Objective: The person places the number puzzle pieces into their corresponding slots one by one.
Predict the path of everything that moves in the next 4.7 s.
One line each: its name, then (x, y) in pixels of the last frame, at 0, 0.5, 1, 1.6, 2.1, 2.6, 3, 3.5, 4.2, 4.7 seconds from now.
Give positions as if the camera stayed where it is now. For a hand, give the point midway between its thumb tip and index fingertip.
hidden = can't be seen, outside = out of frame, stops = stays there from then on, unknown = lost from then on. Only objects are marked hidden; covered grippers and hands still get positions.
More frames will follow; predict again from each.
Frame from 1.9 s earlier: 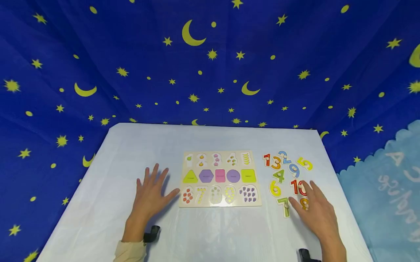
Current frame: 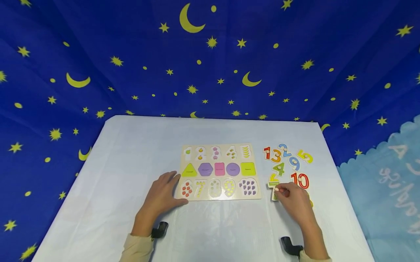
green number 7 puzzle piece: (273, 191) (259, 186) (245, 184) (230, 183) (221, 185) (214, 186) (205, 186) (201, 187) stops
right hand: (275, 191) (261, 187) (247, 184) (232, 184) (223, 185) (215, 186) (207, 186) (201, 187) (202, 185) (226, 178)

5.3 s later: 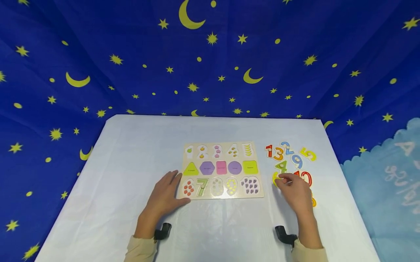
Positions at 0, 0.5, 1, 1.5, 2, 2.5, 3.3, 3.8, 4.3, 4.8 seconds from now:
yellow number 6 puzzle piece: (276, 179) (277, 179) (277, 179) (275, 179) (270, 179) (260, 177) (248, 176) (241, 177) (232, 179) (219, 179)
right hand: (277, 178) (278, 181) (276, 182) (275, 180) (270, 180) (260, 179) (248, 179) (240, 180) (232, 181) (219, 181)

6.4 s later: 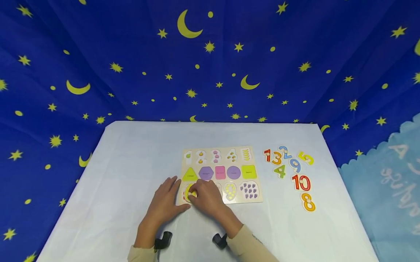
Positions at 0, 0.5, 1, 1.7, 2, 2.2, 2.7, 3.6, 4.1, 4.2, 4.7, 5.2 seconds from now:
right hand: (188, 195) (186, 195) (185, 193) (204, 188) (220, 184) (235, 178) (273, 166) (278, 171) stops

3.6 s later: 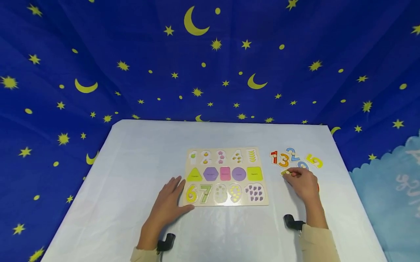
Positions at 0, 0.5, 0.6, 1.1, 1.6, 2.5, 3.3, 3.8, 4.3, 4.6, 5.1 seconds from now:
green number 4 puzzle piece: (286, 172) (286, 173) (286, 173) (285, 173) (284, 174) (268, 169) (259, 166) (252, 163) (245, 160) (241, 159) (238, 157)
right hand: (285, 174) (287, 173) (287, 173) (287, 173) (285, 173) (268, 169) (259, 164) (252, 163) (246, 160) (242, 158) (237, 157)

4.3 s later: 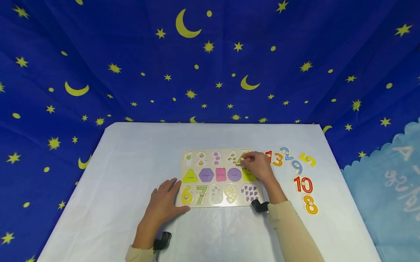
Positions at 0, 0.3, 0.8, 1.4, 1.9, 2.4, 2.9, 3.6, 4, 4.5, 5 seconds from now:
green number 4 puzzle piece: (240, 160) (236, 159) (233, 157) stops
right hand: (241, 160) (237, 159) (232, 157) (230, 158) (232, 157) (241, 161) (255, 163) (271, 174) (279, 175) (290, 178) (302, 183)

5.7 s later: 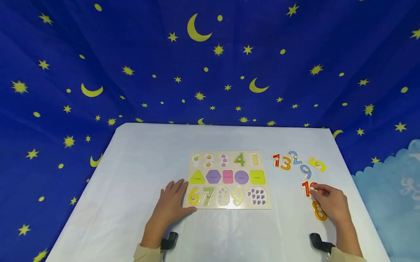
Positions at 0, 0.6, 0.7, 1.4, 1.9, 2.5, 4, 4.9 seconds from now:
red number 10 puzzle piece: (310, 189) (305, 187) (302, 187) (293, 189) (286, 188) (275, 190) (256, 195) (257, 196)
right hand: (313, 190) (307, 187) (304, 187) (294, 188) (287, 188) (276, 190) (256, 197) (278, 194)

